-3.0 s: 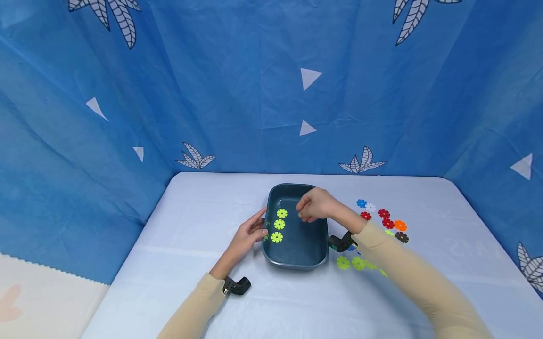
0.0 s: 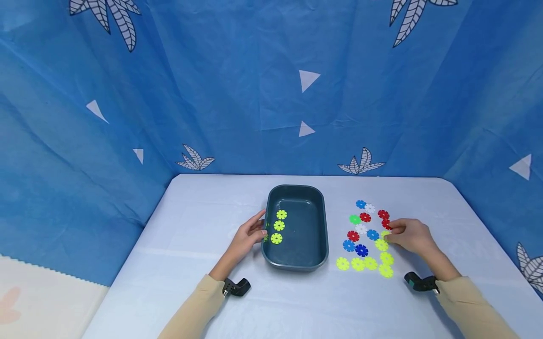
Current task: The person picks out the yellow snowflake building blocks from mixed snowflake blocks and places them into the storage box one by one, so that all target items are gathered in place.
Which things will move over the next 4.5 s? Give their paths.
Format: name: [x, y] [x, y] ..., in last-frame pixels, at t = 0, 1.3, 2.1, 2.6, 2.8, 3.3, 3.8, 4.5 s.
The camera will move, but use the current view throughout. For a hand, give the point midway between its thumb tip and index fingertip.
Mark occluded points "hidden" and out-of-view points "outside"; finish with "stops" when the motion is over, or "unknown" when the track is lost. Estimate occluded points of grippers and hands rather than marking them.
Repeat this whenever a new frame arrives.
yellow snowflake block: [386, 235] [391, 235] [397, 238] [399, 236] [397, 233] [383, 229] [363, 222] [325, 223]
right hand: [393, 235] [394, 237] [400, 237] [402, 234] [399, 231] [383, 226] [361, 220] [322, 221]

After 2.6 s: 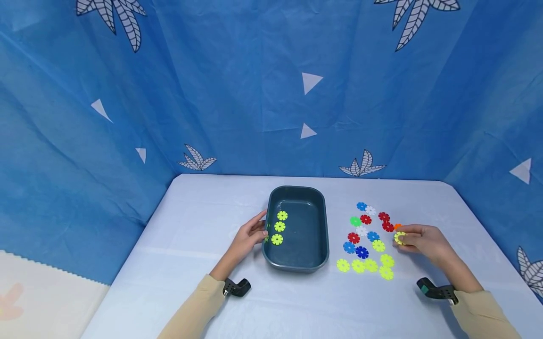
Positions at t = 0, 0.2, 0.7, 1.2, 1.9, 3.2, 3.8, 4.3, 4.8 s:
yellow snowflake block: [400, 238] [398, 236] [384, 231] [363, 224] [326, 224] [276, 247] [277, 248] stops
right hand: [402, 236] [399, 233] [384, 229] [362, 222] [323, 222] [273, 245] [275, 245] stops

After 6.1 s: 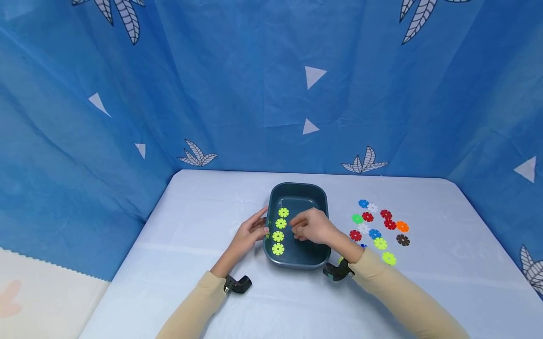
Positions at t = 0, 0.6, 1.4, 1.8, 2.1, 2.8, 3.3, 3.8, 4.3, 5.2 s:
yellow snowflake block: [381, 243] [381, 243] [381, 243] [381, 243] [381, 243] [380, 244] [387, 241] [392, 239] [391, 238] [391, 232]
right hand: [292, 229] [333, 213] [390, 231] [392, 238] [390, 240] [384, 244] [387, 245] [391, 238] [393, 236] [391, 229]

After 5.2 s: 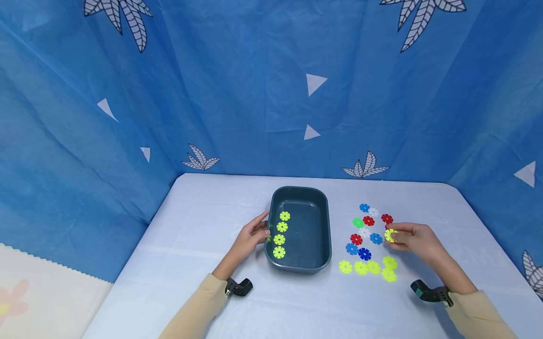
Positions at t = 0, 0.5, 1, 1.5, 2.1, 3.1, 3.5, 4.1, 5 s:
yellow snowflake block: [391, 235] [381, 231] [361, 228] [331, 228] [302, 236] [288, 245] [289, 247] [289, 249] [289, 254]
right hand: [392, 233] [382, 228] [360, 225] [330, 225] [301, 232] [288, 244] [289, 245] [289, 248] [289, 250]

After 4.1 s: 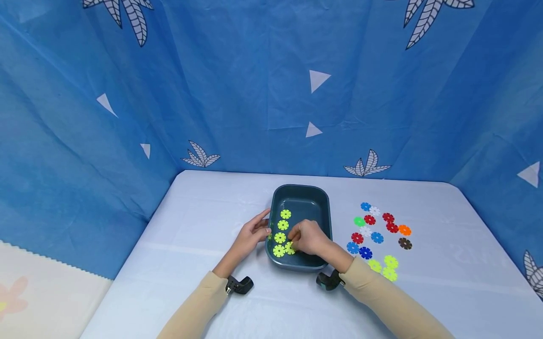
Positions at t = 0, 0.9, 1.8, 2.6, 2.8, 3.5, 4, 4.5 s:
right hand: [290, 246] [290, 248] [289, 238] [359, 215] [380, 215] [414, 233] [405, 251] [395, 258]

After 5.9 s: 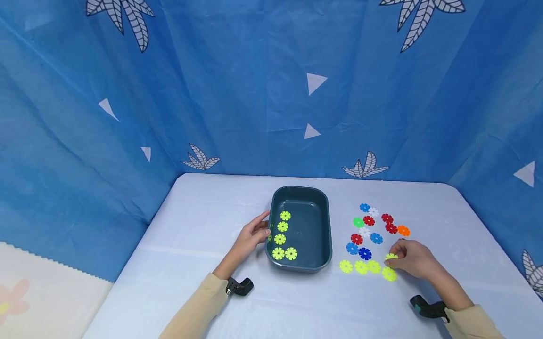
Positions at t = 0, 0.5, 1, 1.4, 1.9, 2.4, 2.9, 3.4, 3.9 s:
yellow snowflake block: [391, 257] [395, 255] [396, 251] [396, 249] [396, 248] [390, 242] [369, 235] [334, 227] [311, 233]
right hand: [391, 263] [393, 261] [393, 255] [396, 249] [396, 245] [390, 240] [369, 234] [335, 224] [311, 230]

